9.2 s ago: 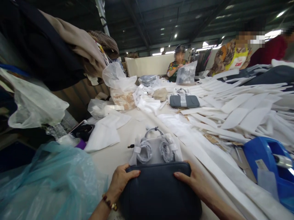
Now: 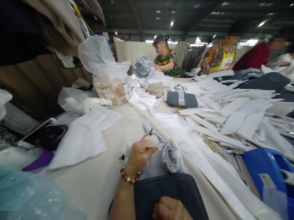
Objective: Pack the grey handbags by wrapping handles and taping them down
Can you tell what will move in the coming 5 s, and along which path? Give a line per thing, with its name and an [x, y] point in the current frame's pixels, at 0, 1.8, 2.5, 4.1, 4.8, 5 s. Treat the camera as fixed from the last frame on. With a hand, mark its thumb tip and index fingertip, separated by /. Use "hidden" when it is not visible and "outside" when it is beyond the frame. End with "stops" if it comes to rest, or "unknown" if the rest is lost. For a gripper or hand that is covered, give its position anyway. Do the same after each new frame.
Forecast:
translucent wrapping strip: [157, 149] [155, 163] [163, 191] [158, 179] [159, 192] [159, 189]

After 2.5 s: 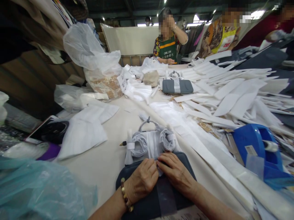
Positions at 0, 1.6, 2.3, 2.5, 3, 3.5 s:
translucent wrapping strip: [158, 165] [155, 157] [156, 167] [155, 164] stops
left hand: [158, 173]/[159, 172] [162, 196]/[160, 173] [159, 192]/[160, 173] [158, 191]/[160, 174] [154, 188]/[158, 186] [155, 192]/[161, 181]
right hand: [163, 169]/[156, 165] outside [159, 186]/[159, 196] [159, 181]/[157, 189] [157, 169]/[159, 177] [159, 168]/[159, 176]

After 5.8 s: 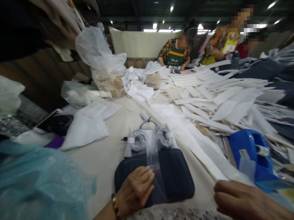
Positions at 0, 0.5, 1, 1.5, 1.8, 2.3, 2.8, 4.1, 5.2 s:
translucent wrapping strip: [154, 164] [148, 163] [148, 164] [148, 162] [147, 160] [148, 160] [149, 165] stops
piece of clear tape: hidden hidden [147, 166] [142, 169] [145, 173] [147, 178] [158, 187] [151, 169] [152, 164]
left hand: [152, 183]/[156, 176] [152, 185]/[155, 176] [152, 186]/[155, 176] [158, 193]/[152, 186] [159, 194]/[154, 183] [153, 188]/[152, 188] [153, 186]/[152, 183] [150, 186]/[156, 174] [152, 188]/[156, 173]

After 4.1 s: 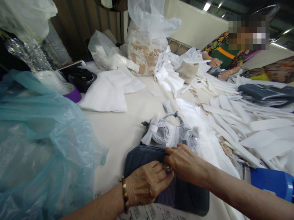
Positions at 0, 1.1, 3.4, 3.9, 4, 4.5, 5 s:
translucent wrapping strip: [169, 166] [170, 166] [189, 159] stops
piece of clear tape: hidden hidden outside outside outside [228, 214] [166, 168]
right hand: [172, 162]/[170, 167] [174, 155]/[171, 153] outside outside outside outside [169, 165]/[167, 167]

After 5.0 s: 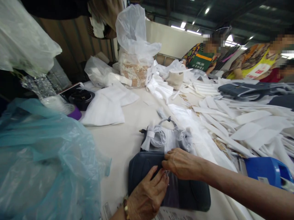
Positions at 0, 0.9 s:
right hand: [169, 167]/[168, 169] [168, 161]/[166, 151]

